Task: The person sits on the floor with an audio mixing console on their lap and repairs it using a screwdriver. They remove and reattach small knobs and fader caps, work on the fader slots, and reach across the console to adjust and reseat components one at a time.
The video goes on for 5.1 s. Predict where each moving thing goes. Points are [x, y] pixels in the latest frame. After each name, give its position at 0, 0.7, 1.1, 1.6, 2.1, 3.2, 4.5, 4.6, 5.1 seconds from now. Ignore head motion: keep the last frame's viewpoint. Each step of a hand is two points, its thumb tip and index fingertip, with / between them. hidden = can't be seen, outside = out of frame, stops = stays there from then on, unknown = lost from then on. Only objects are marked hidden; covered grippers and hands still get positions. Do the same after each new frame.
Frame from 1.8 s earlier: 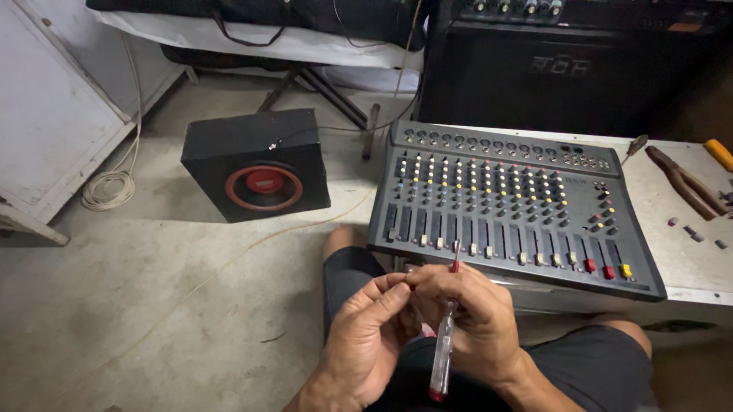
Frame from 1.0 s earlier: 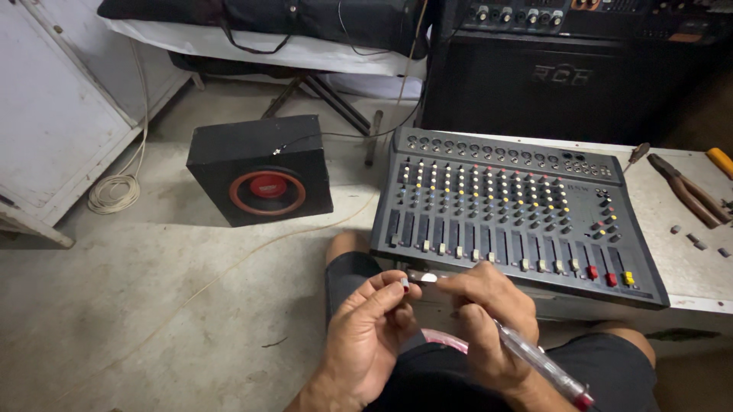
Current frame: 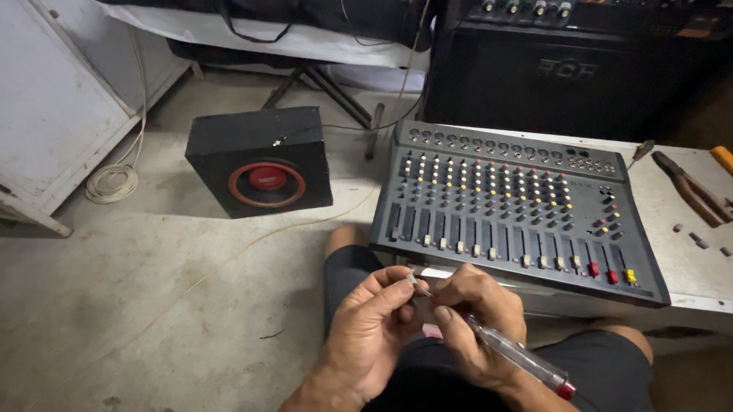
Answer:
clear tester screwdriver with red cap: [502, 344] [501, 340] [465, 360] [529, 312] [507, 341] [521, 291] [508, 281] [506, 283] [476, 270]
left hand: [405, 287]/[406, 275] [409, 284]/[407, 273] [396, 291]/[396, 280] [392, 278]/[397, 271] [390, 283]/[391, 267] [399, 288]/[410, 280] [390, 283]/[406, 288] [392, 283]/[407, 288] [396, 285]/[408, 293]
right hand: [441, 305]/[446, 297] [444, 302]/[447, 297] [416, 307]/[425, 306] [471, 282]/[468, 276] [449, 298]/[448, 283] [458, 293]/[455, 281] [450, 280]/[444, 281] [445, 284]/[440, 282] [439, 272]/[433, 283]

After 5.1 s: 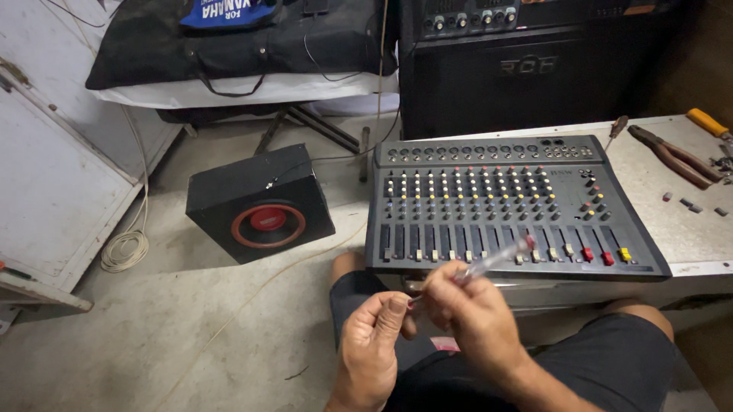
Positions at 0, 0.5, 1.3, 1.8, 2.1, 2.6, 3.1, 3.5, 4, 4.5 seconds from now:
clear tester screwdriver with red cap: [473, 271] [482, 255] [472, 251] [441, 291] [449, 300] [452, 301] [460, 292] [449, 287] [454, 292] [460, 298]
small grey and red knob: [410, 303] [396, 298] [401, 298] [407, 302] [410, 300] [409, 298] stops
left hand: [399, 300]/[413, 306] [376, 288]/[401, 311] [383, 285]/[404, 313] [388, 290]/[414, 315] [396, 295]/[413, 311] [398, 298]/[410, 298] [405, 303]/[412, 294] [406, 304]/[407, 290] [407, 307]/[408, 289] [395, 298]/[404, 289]
right hand: [437, 280]/[434, 292] [450, 276]/[440, 266] [469, 259]/[444, 248] [416, 310]/[415, 301] [415, 306]/[415, 300] [419, 305]/[413, 291] [423, 296]/[425, 294] [426, 299]/[422, 293] [421, 299]/[417, 291] [417, 304]/[416, 292]

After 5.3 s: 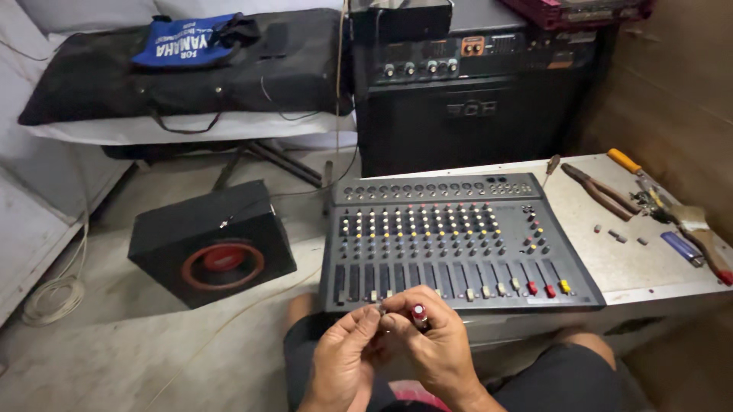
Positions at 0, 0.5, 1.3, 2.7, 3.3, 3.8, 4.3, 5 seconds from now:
clear tester screwdriver with red cap: [420, 318] [454, 294] [456, 266] [444, 287] [439, 288] [423, 279] [554, 279] [576, 243]
small grey and red knob: [381, 308] [405, 265] [391, 209] [391, 207] [392, 207] [396, 205] stops
left hand: [368, 312]/[381, 312] [394, 274]/[399, 274] [387, 219]/[386, 217] [377, 226]/[383, 221] [383, 227]/[384, 227] [355, 225]/[354, 219] [472, 258]/[476, 245] [544, 293]/[541, 279]
right hand: [391, 318]/[389, 311] [429, 291]/[420, 286] [452, 256]/[442, 253] [433, 280]/[428, 274] [428, 282]/[422, 276] [413, 271]/[413, 264] [543, 268]/[541, 264] [571, 245]/[573, 226]

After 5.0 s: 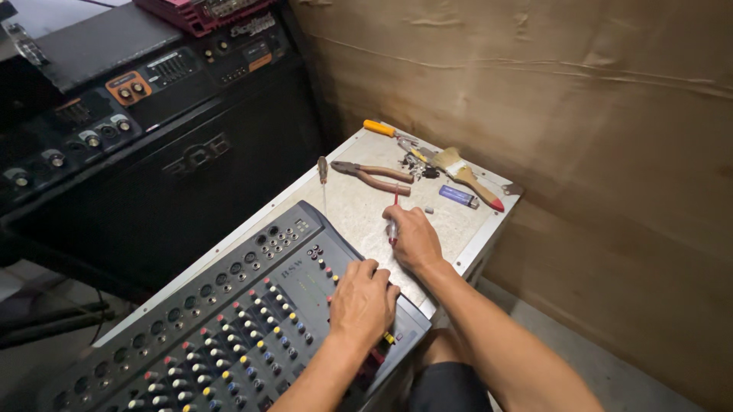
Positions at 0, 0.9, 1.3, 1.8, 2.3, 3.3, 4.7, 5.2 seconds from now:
clear tester screwdriver with red cap: [393, 223] [385, 255] [301, 396] [313, 406] [323, 383] [323, 382] [322, 380] [326, 375]
small grey and red knob: hidden [359, 255] [262, 403] outside outside stops
left hand: [398, 288]/[388, 275] [345, 283]/[344, 277] [266, 402]/[271, 392] outside/[254, 403] outside outside outside outside
right hand: [390, 227]/[381, 209] [363, 259]/[369, 243] [282, 409]/[276, 398] outside/[283, 396] [318, 377]/[310, 378] [320, 374]/[308, 375] [320, 371]/[305, 371] [316, 381]/[309, 377]

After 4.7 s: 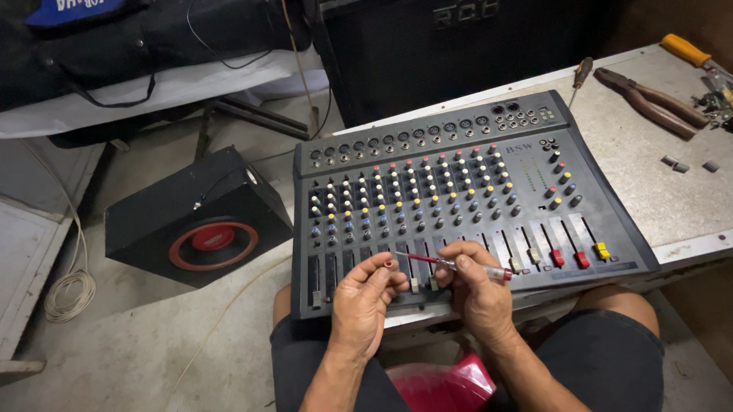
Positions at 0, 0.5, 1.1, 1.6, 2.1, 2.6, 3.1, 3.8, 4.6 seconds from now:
clear tester screwdriver with red cap: [458, 265] [461, 265] [459, 266] [453, 271] [447, 272] [447, 271] [448, 271] [448, 271] [460, 282]
right hand: [463, 257]/[446, 250] [451, 263]/[445, 257] [446, 265]/[441, 260] [439, 269]/[436, 265] [433, 273]/[427, 266] [434, 273]/[428, 265] [434, 272]/[428, 264] [434, 271]/[428, 263] [431, 283]/[429, 274]

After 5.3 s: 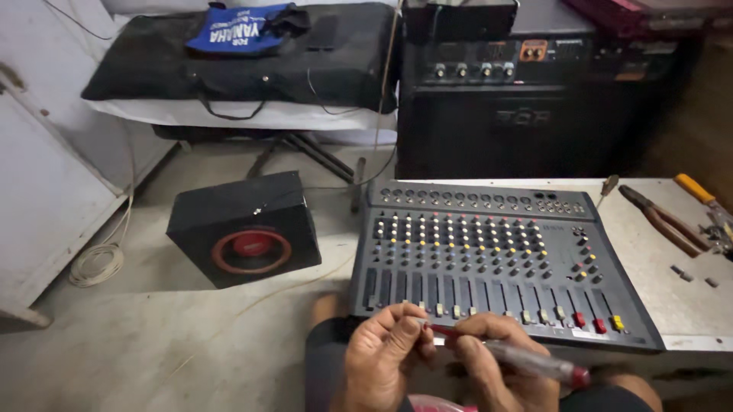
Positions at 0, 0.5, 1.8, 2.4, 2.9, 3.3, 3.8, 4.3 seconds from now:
clear tester screwdriver with red cap: [504, 353] [503, 354] [523, 363] [524, 396] [516, 405] [499, 408] [504, 408] [506, 381]
left hand: [410, 318]/[419, 314] [398, 319]/[419, 334] [389, 312]/[409, 317] [395, 324]/[408, 310] [399, 328]/[412, 311] [398, 327]/[412, 313] [402, 326]/[403, 325] [406, 331]/[403, 325]
right hand: [466, 343]/[464, 330] [441, 346]/[435, 329] [460, 343]/[459, 325] [451, 362]/[449, 350] [444, 362]/[450, 351] [432, 359]/[436, 349] [435, 362]/[436, 345] [438, 347]/[443, 338]

